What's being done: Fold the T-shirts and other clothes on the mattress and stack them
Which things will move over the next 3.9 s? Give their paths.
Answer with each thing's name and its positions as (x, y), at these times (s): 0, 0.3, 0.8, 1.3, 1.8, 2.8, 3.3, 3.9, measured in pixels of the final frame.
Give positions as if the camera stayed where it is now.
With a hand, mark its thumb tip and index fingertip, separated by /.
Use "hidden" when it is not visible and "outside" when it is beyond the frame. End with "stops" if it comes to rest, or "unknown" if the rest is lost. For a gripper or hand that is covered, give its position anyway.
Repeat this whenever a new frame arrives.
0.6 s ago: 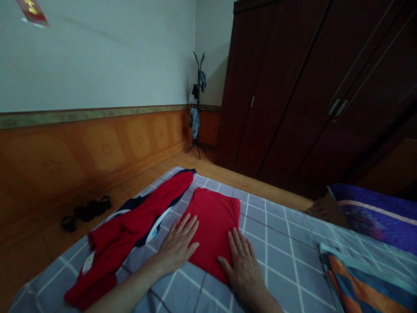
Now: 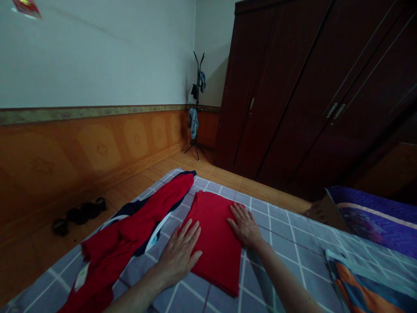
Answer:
plain red folded garment: (215, 238) (215, 238) (215, 238) (213, 237) (215, 246) (270, 312) outside outside
left hand: (197, 251)/(202, 229) (197, 251)/(203, 228) (190, 238)/(191, 219) (182, 232)/(181, 219) (188, 245)/(190, 228) (217, 245)/(209, 243) (262, 258)/(255, 248) (380, 300)/(369, 282)
right hand: (229, 221)/(231, 208) (231, 226)/(234, 212) (243, 253)/(244, 243) (227, 260)/(227, 269) (233, 273)/(231, 262) outside outside unknown

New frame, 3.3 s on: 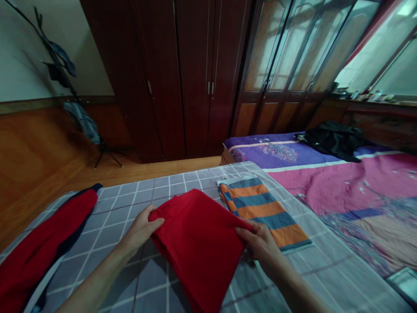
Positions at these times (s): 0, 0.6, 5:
plain red folded garment: (201, 242) (262, 217) (203, 202)
red T-shirt with China print: (40, 248) (40, 248) outside
left hand: (166, 217)/(164, 214) (231, 189)/(228, 184) (143, 237)/(147, 238)
right hand: (234, 229)/(229, 230) (293, 228)/(291, 227) unknown

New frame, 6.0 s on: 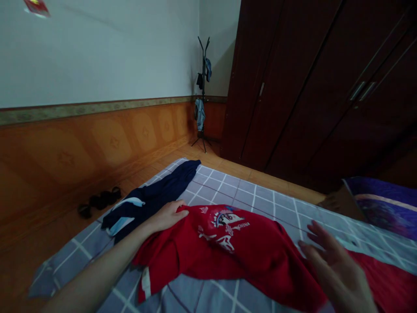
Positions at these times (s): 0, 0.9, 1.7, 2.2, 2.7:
red T-shirt with China print: (231, 246) (233, 247) (228, 238) (229, 240) (237, 240)
left hand: (189, 212)/(188, 215) (189, 208)/(190, 205) (184, 205)/(186, 197) (184, 210)/(189, 200) (202, 234)/(202, 210)
right hand: (286, 246)/(293, 225) outside (238, 256)/(235, 244) (182, 257)/(177, 259) (256, 229)/(246, 235)

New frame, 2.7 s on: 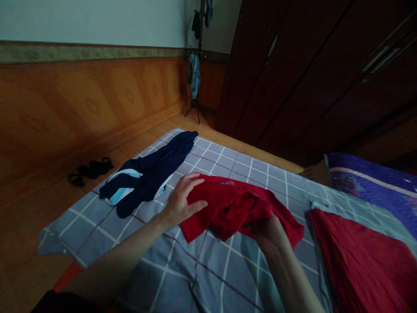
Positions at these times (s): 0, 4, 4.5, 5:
red T-shirt with China print: (240, 207) (289, 148) (243, 212) (227, 220)
left hand: (206, 202)/(205, 181) (187, 79)/(197, 101) (180, 205)/(181, 217) (187, 186)/(190, 185)

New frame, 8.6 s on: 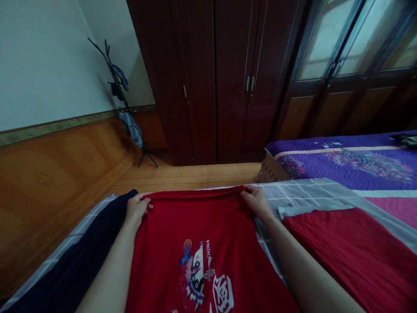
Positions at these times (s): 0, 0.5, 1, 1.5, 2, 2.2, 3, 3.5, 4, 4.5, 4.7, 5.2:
red T-shirt with China print: (201, 271) (201, 273) (201, 273) (202, 288) (202, 288) (202, 288) (202, 288) (202, 288) outside outside (187, 312) (188, 295)
right hand: (242, 191)/(237, 191) (239, 193)/(241, 196) (246, 191)/(246, 189) (231, 199)/(231, 192) (231, 198)/(230, 191) (230, 198)/(230, 192) (293, 300)/(299, 308) outside outside unknown

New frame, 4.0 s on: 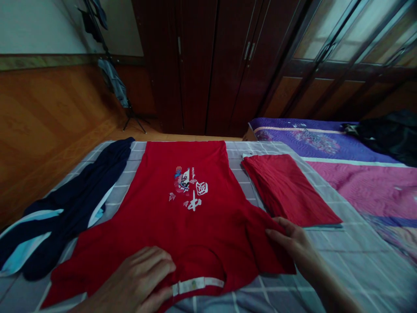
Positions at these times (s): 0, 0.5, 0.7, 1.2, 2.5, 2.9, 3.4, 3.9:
red T-shirt with China print: (182, 213) (180, 211) (177, 209) (177, 204) stops
left hand: (164, 290)/(178, 276) (237, 296)/(239, 297) (241, 265)/(240, 266) (231, 178)/(236, 169) (234, 171)/(234, 172) (229, 171)/(234, 168) (236, 172)/(237, 173) (244, 184)/(247, 178)
right hand: (266, 228)/(266, 227) (285, 230)/(277, 222) (280, 234)/(273, 228) (284, 247)/(278, 243) unknown

